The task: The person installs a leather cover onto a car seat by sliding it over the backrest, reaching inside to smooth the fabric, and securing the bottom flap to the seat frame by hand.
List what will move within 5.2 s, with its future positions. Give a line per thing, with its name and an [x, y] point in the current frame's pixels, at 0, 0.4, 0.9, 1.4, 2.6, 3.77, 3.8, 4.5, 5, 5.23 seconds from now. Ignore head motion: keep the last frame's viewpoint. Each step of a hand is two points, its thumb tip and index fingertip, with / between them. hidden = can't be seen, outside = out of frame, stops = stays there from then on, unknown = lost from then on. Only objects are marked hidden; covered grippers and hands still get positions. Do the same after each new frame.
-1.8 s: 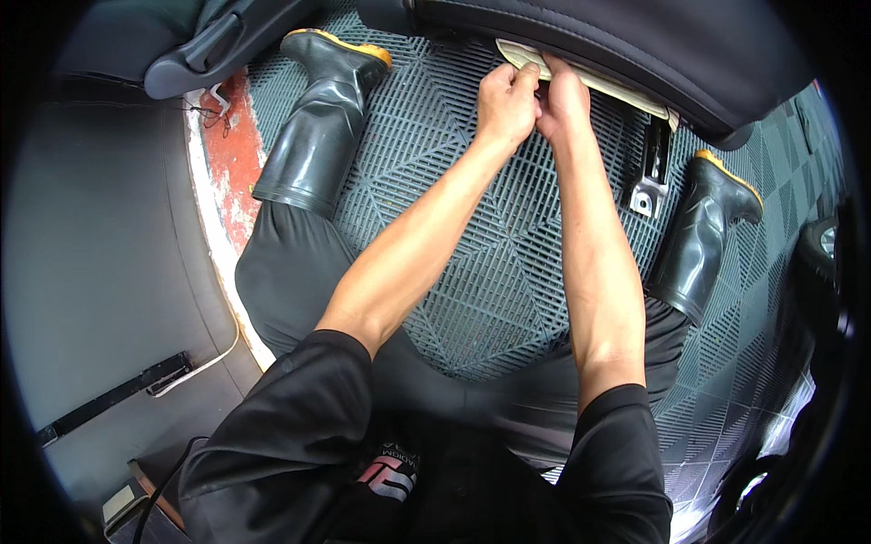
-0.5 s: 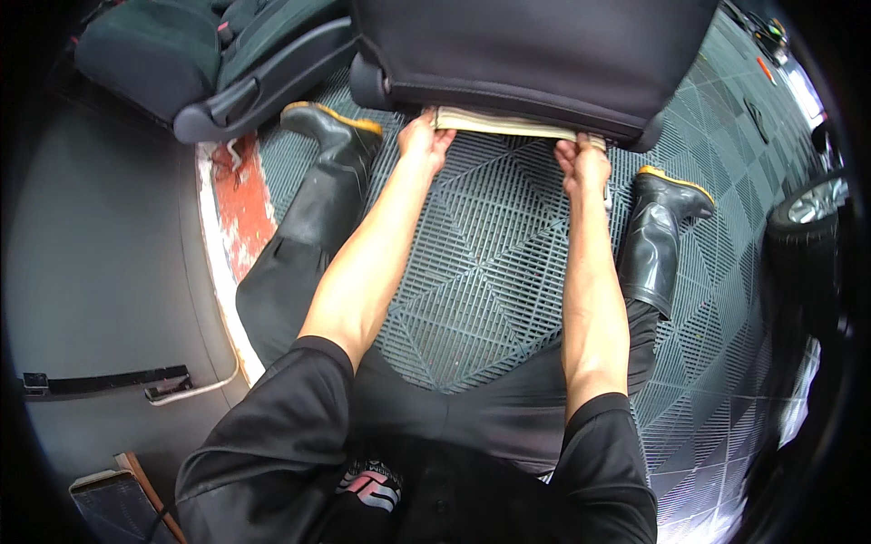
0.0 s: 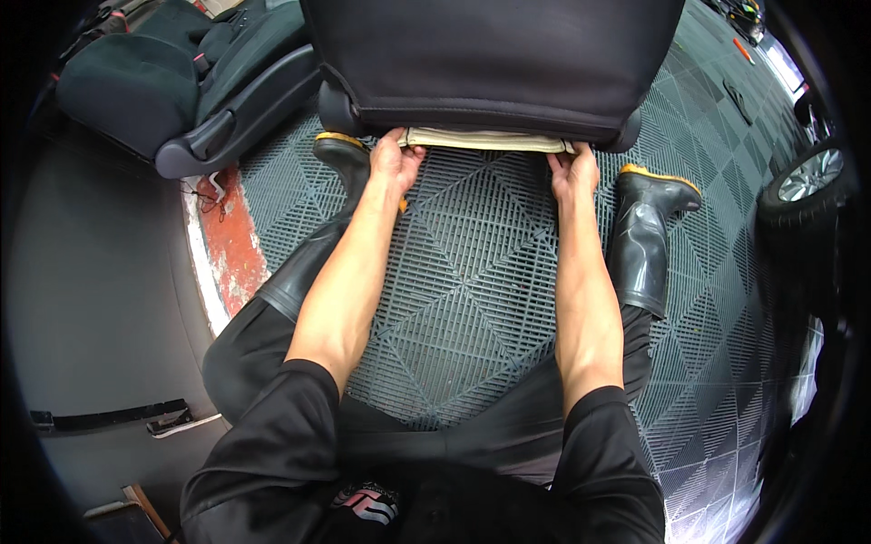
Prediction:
black leather seat cover with red trim: [490, 54] [485, 55] [497, 46] [515, 48] [503, 67] [494, 52] [494, 52] outside outside outside
gray fabric car seat: [486, 95] [486, 95] [486, 95] [486, 95] [486, 95] [483, 95] [483, 96] [501, 44] [480, 65] [494, 58]
left hand: [401, 127]/[407, 124] [406, 125]/[417, 130] [410, 125]/[426, 138] [432, 123]/[448, 140] [418, 141]/[427, 154] [400, 131]/[426, 111] [399, 132]/[425, 112] [413, 130]/[437, 120] [347, 92]/[355, 110] [279, 23]/[286, 33]
right hand: [570, 137]/[566, 134] [555, 133]/[536, 138] [524, 135]/[518, 145] [523, 126]/[519, 135] [516, 148]/[509, 163] [571, 137]/[540, 118] [568, 137]/[539, 119] [569, 136]/[540, 119] [571, 134]/[555, 151] [647, 68]/[643, 77]

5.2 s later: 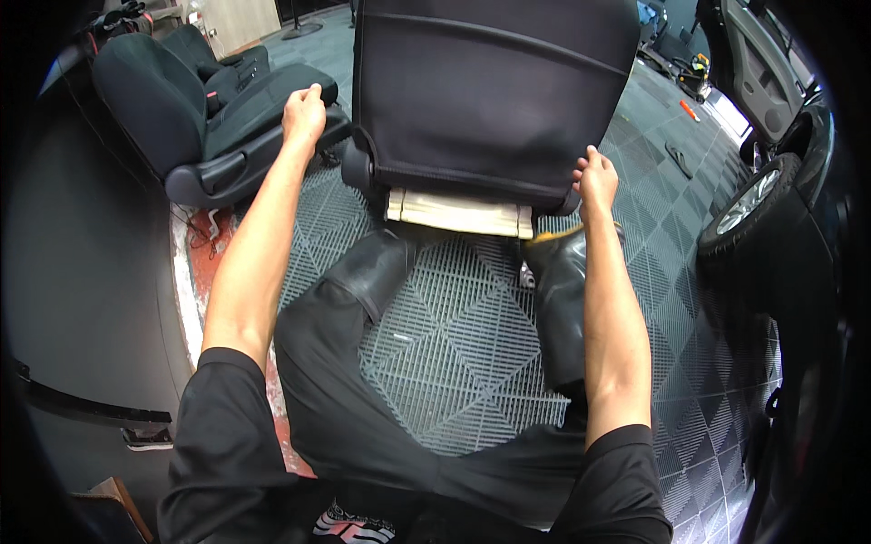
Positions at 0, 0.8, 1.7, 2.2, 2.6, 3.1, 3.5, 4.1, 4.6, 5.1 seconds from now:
black leather seat cover with red trim: [490, 88] [488, 100] [474, 119] [484, 124] [473, 116] [478, 142] [475, 142] [472, 140] stops
gray fabric car seat: [476, 143] [477, 152] [460, 162] [471, 166] stops
left hand: [318, 85]/[318, 95] [394, 34]/[365, 40] [341, 85]/[353, 105] [343, 87]/[345, 99] [362, 144]/[356, 158] [368, 131]/[375, 160] [373, 143]/[371, 172] [396, 184]/[396, 179] [411, 202]/[424, 210] [411, 190]/[428, 200]
right hand: [590, 147]/[588, 154] [596, 106]/[613, 118] [592, 163]/[580, 176] [586, 161]/[575, 192] [591, 155]/[569, 171] [590, 170]/[581, 185] [586, 172]/[577, 189] [507, 222]/[501, 234] [503, 206]/[494, 213] [501, 203]/[496, 216]

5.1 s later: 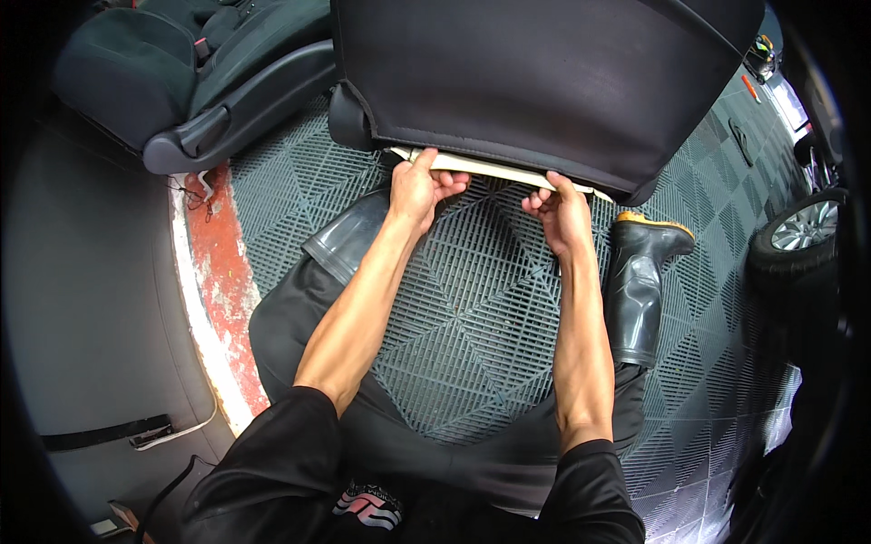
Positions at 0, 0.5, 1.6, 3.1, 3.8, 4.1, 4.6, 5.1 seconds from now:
black leather seat cover with red trim: [524, 79] [535, 77] [528, 106] [541, 148] [557, 138] [562, 138] [522, 62] [522, 62]
left hand: [431, 148]/[454, 162] [435, 137]/[461, 150] [423, 125]/[457, 147] [429, 121]/[431, 141] [401, 123]/[385, 126] [402, 126]/[393, 137] [394, 157]/[371, 148] outside
right hand: [552, 174]/[543, 192] [571, 165]/[547, 183] [655, 183]/[629, 169] [628, 172]/[614, 191] [623, 172]/[602, 202] [619, 179]/[601, 197] [580, 200]/[595, 193] [707, 147]/[697, 143]

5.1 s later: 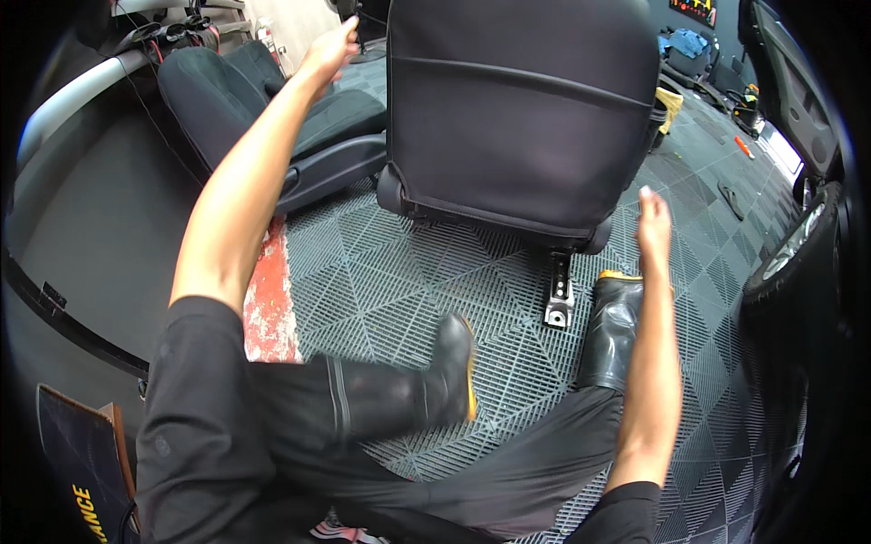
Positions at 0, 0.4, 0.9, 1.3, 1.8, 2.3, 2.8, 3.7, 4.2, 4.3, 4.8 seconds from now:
black leather seat cover with red trim: [517, 116] [514, 144] [542, 118] [520, 153] [504, 149] [524, 132] [535, 158] [538, 192] [538, 156] [527, 147] [557, 149]
gray fabric car seat: [504, 170] [479, 156] [531, 133] [516, 97] [520, 128] [512, 136] [505, 152] [508, 129] [490, 75] [476, 71] [485, 115]
left hand: [354, 28]/[355, 42] outside/[412, 11] [378, 20]/[387, 17] [340, 78]/[358, 84] outside/[396, 29] outside/[417, 1] outside [440, 1]/[429, 13] [362, 100]/[366, 113] [392, 124]/[393, 140] [446, 136]/[423, 169]
right hand: [642, 188]/[643, 191] [685, 60]/[677, 69] [706, 56]/[683, 60] [662, 55]/[644, 78] [625, 98]/[620, 125] [514, 79]/[530, 137] [495, 124]/[517, 170] [553, 133]/[560, 160] outside outside outside

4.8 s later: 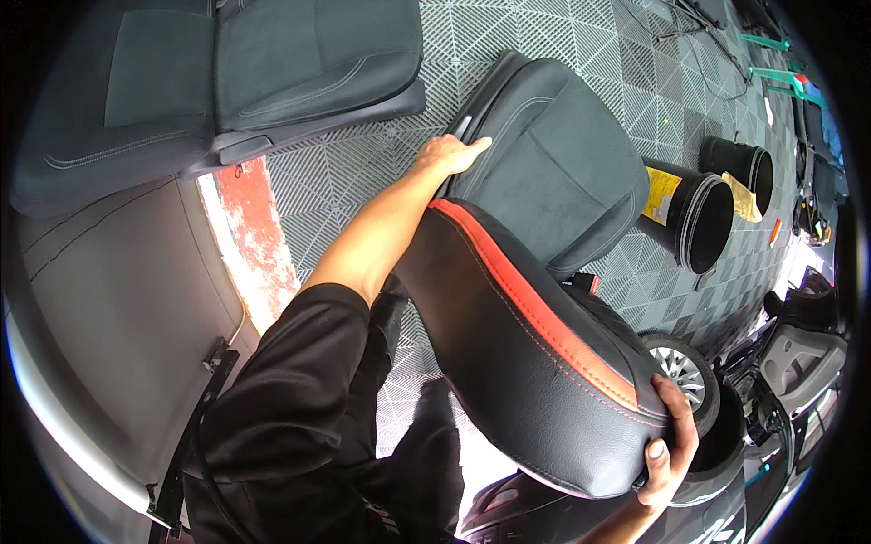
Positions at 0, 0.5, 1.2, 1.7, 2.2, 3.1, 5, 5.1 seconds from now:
black leather seat cover with red trim: [531, 347] [525, 369] [435, 381] [414, 357] [442, 359] [447, 385] [428, 364] [427, 364]
gray fabric car seat: [544, 190] [541, 197] [525, 228] [517, 230] [523, 202] [515, 217] stops
left hand: [489, 143]/[443, 145] [477, 132]/[446, 134] [468, 127]/[435, 128] [468, 135]/[431, 150] [385, 244]/[386, 242] [401, 283]/[402, 270] [469, 308]/[455, 258] [469, 308]/[453, 260]
right hand: [655, 447]/[664, 387] [640, 483]/[653, 408] [407, 507]/[418, 504] [368, 465]/[380, 463] [413, 463]/[419, 460] [404, 250]/[429, 259] [476, 288]/[502, 274] [476, 288]/[501, 275]

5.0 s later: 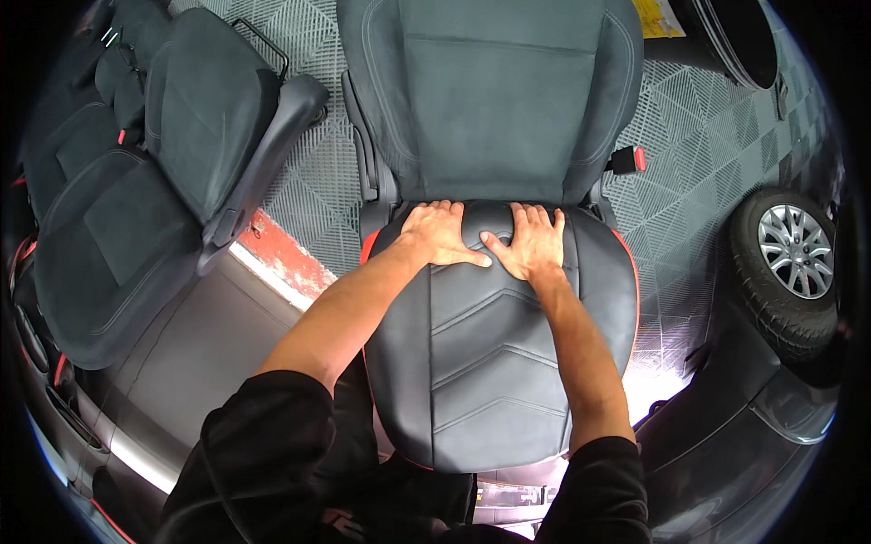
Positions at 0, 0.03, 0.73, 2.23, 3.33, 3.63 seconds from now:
left hand: [485, 264]/[454, 213] [485, 264]/[453, 215] [481, 264]/[460, 211] [464, 253]/[432, 205] [379, 123]/[360, 133] [385, 120]/[354, 131]
right hand: [486, 237]/[520, 205] [485, 237]/[520, 206] [486, 238]/[517, 211] [534, 229]/[567, 200] [589, 461]/[582, 454] [556, 457]/[540, 436]

